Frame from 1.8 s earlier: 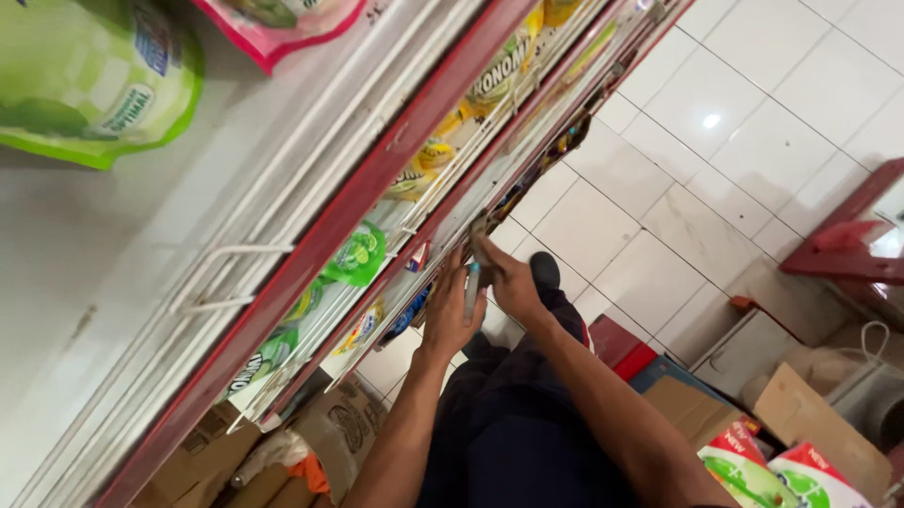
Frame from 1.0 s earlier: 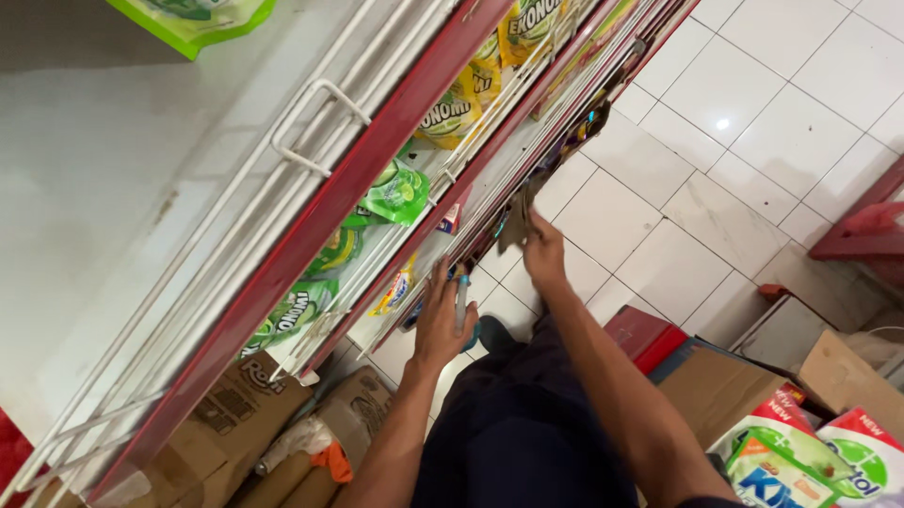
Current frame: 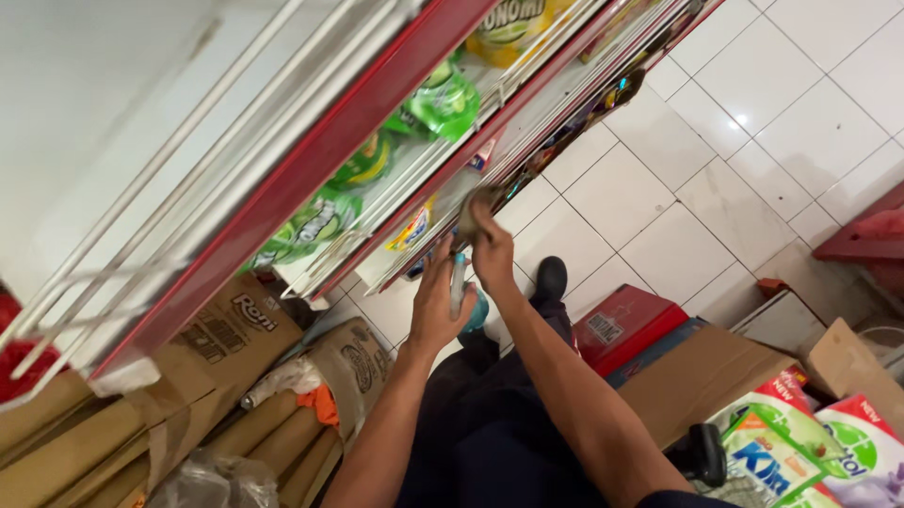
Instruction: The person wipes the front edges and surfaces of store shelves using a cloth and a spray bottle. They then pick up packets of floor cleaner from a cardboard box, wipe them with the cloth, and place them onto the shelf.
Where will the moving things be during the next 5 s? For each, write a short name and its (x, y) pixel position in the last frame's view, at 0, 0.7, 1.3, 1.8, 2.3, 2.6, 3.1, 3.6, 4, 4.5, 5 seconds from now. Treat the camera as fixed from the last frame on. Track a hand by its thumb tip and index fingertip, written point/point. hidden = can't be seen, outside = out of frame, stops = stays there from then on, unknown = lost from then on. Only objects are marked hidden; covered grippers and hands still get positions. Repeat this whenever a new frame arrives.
blue spray bottle: (468, 298) (369, 352) (327, 397) (317, 401) (354, 358) (345, 342) stops
tan cleaning cloth: (476, 214) (402, 288) (358, 317) (440, 334) (438, 367) (429, 360) (354, 425) (369, 352) (322, 307) (295, 292) (295, 292)
left hand: (472, 287)/(460, 260) (369, 341)/(354, 309) (315, 381)/(301, 361) (308, 402)/(269, 368) (350, 342)/(296, 325) (327, 402)/(263, 372) (317, 471)/(301, 446) (244, 451)/(221, 407) (310, 402)/(277, 366) (470, 432)/(470, 431) outside/(632, 500)
right hand: (481, 235)/(472, 206) (414, 303)/(397, 281) (360, 339)/(337, 326) (438, 351)/(432, 339) (429, 382)/(437, 361) (418, 379)/(425, 364) (362, 447)/(368, 442) (376, 339)/(392, 322) (333, 376)/(323, 344) (508, 372)/(509, 352) outside

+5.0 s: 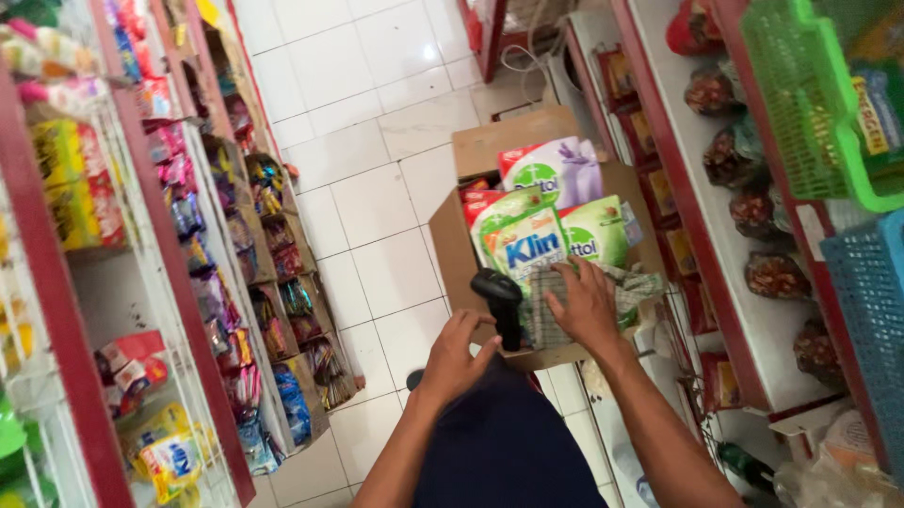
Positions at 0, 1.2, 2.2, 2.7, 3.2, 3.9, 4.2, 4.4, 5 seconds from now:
grey checked cloth: (593, 298) (602, 287) (613, 221) (575, 251) (572, 238) (611, 225) (576, 232) (557, 244) (591, 258)
green So Klin Lantai pouch: (528, 254) (528, 254) (541, 268) (528, 250) (523, 276) (535, 271) (534, 254) (553, 282) (538, 271)
black barcode scanner: (499, 301) (521, 276) hidden hidden hidden hidden hidden (525, 335) (525, 335)
left hand: (498, 339)/(490, 319) (539, 294)/(537, 277) (526, 257)/(516, 236) (501, 242)/(521, 231) (496, 265)/(503, 255) (511, 263)/(518, 249) (518, 259)/(519, 237) (521, 272)/(525, 249) (504, 266)/(518, 247)
right hand: (547, 298)/(552, 265) (566, 261)/(574, 247) (620, 198)/(624, 179) (569, 306)/(572, 296) (582, 236)/(580, 216) (618, 210)/(614, 195) (545, 288)/(537, 238) (554, 265)/(547, 216) (581, 266)/(583, 219)

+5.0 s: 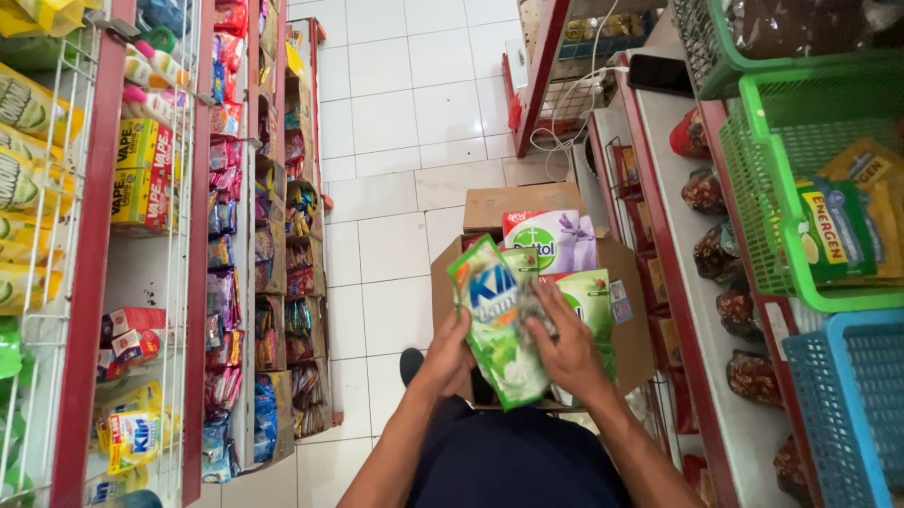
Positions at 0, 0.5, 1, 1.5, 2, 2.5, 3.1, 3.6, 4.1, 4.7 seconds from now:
grey checked cloth: (535, 313) (526, 330) (537, 311) (526, 327) (497, 295) (539, 270) (531, 268) stops
green So Klin Lantai pouch: (497, 323) (483, 311) (511, 322) (484, 334) (438, 304) (485, 316) (403, 340) (439, 326) (504, 316) (500, 315)
black barcode scanner: (483, 388) (483, 388) (483, 388) (483, 388) (483, 388) (479, 365) (474, 339) (543, 317) (569, 333) (562, 325)
left hand: (465, 311)/(484, 299) (452, 307)/(477, 296) (480, 294)/(462, 280) (458, 327)/(489, 321) (418, 300)/(444, 284) (454, 302)/(488, 298) (410, 355)/(402, 333) (442, 341)/(442, 318) (513, 334)/(492, 311) (504, 372)/(501, 335)
right hand: (526, 319)/(534, 278) (515, 354)/(525, 305) (521, 330)/(532, 303) (510, 340)/(515, 308) (493, 366)/(500, 335) (500, 319)/(501, 292) (472, 344)/(488, 318) (543, 315)/(544, 296) (569, 329)/(561, 320) (550, 342)/(570, 307)

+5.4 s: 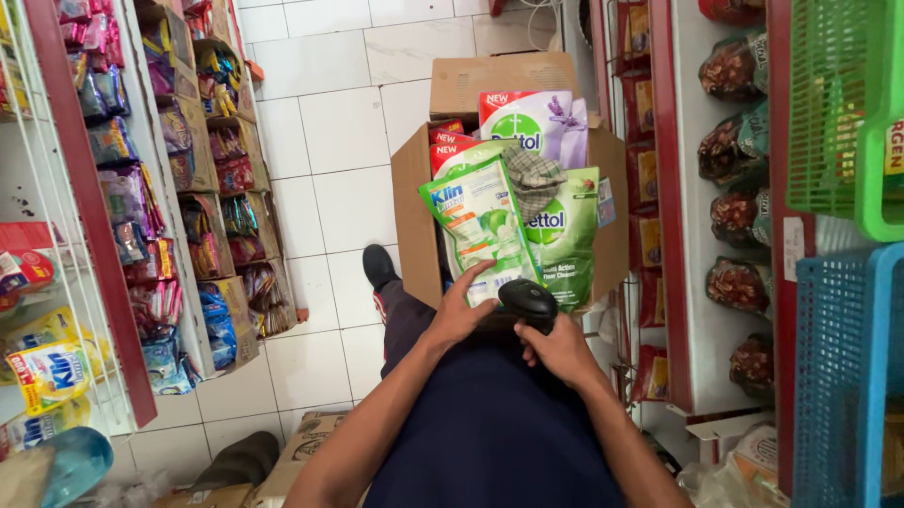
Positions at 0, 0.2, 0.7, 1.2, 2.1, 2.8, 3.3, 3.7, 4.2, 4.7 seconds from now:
green So Klin Lantai pouch: (482, 230) (480, 230) (479, 234) (474, 255) (495, 237) (406, 206) (247, 269) outside outside outside
black barcode scanner: (528, 308) (528, 307) (562, 277) (526, 231) hidden (514, 305) hidden hidden hidden hidden
left hand: (495, 303)/(494, 263) (494, 302)/(494, 261) (487, 281)/(477, 263) (465, 288)/(473, 256) (457, 276)/(435, 236) (362, 226)/(396, 205) (253, 365)/(159, 335) (111, 466)/outside outside outside
right hand: (517, 327)/(520, 331) (518, 325)/(522, 333) (544, 285)/(546, 292) (522, 248)/(550, 220) (504, 244)/(497, 225) (489, 236)/(495, 179) (357, 261)/(326, 216) (153, 336)/(109, 300) outside outside

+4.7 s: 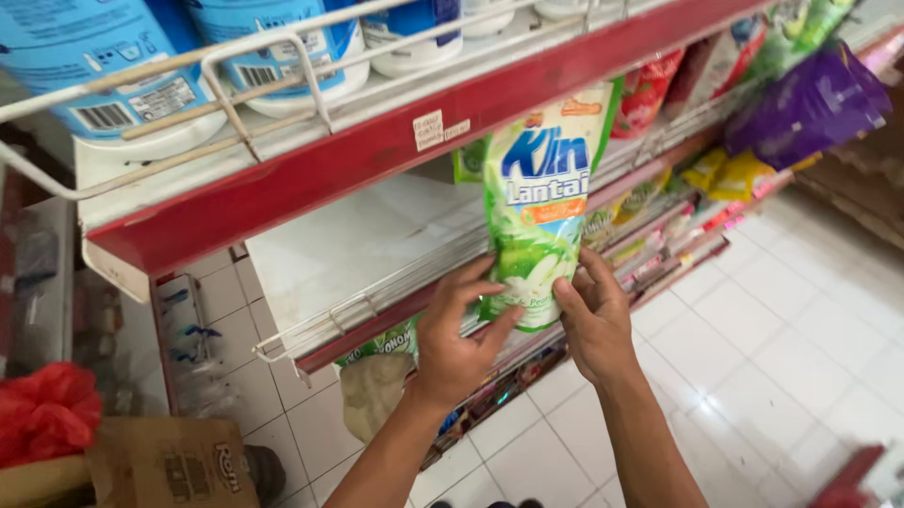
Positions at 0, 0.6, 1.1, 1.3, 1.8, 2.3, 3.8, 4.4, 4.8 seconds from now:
green So Klin Lantai pouch: (544, 202) (591, 141) (604, 117) (607, 105) (595, 105) (546, 131) (588, 105) (580, 104) (571, 110)
left hand: (524, 308)/(499, 279) (597, 225)/(594, 195) (605, 168)/(613, 149) (595, 158)/(608, 142) (605, 164)/(602, 146) (612, 172)/(606, 149) (595, 160)/(578, 115) (572, 167)/(554, 144) (573, 191)/(543, 161)
right hand: (560, 281)/(562, 244) (615, 202)/(624, 143) (619, 155)/(621, 113) (612, 146)/(619, 107) (614, 132)/(633, 120) (610, 141)/(611, 136) (615, 84)/(621, 102) (598, 126)/(614, 113) (589, 126)/(604, 118)

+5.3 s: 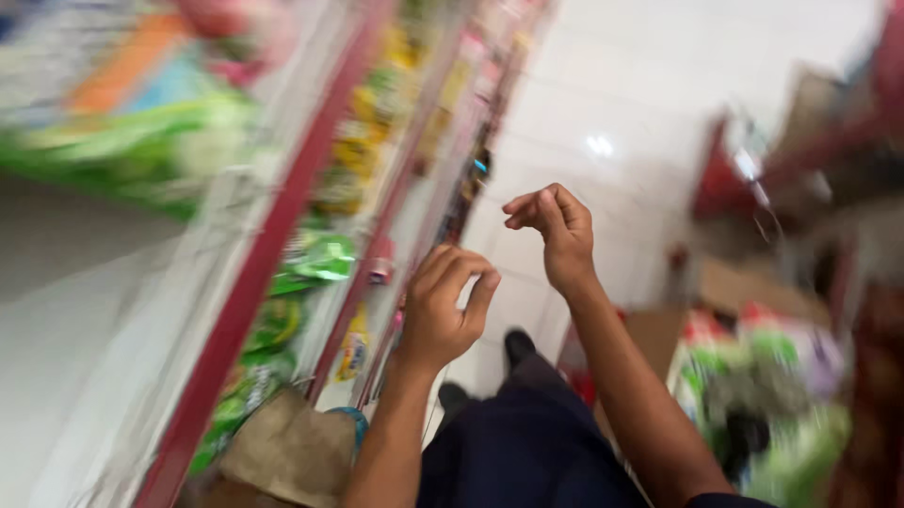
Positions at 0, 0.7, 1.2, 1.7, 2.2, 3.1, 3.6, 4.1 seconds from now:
black barcode scanner: (744, 435) (728, 422) (725, 428) (780, 451) (816, 469) (841, 470) (878, 504) (753, 440)
green Dettol pouch: (808, 459) (808, 459) (808, 459) (808, 459) (808, 459) (700, 404) (760, 435) (709, 407)
left hand: (497, 271)/(486, 272) (604, 420)/(615, 406) (640, 440)/(662, 412) (625, 440)/(646, 410) (627, 439)/(645, 409) (666, 395)/(657, 376) (714, 412)/(701, 387) (642, 409)/(637, 401)
right hand: (546, 190)/(532, 212) (690, 418)/(718, 426) (689, 436)/(715, 432) (734, 452)/(749, 451) (766, 469)/(781, 459) (772, 454)/(774, 425) (772, 477)/(798, 460) (693, 433)/(691, 430)

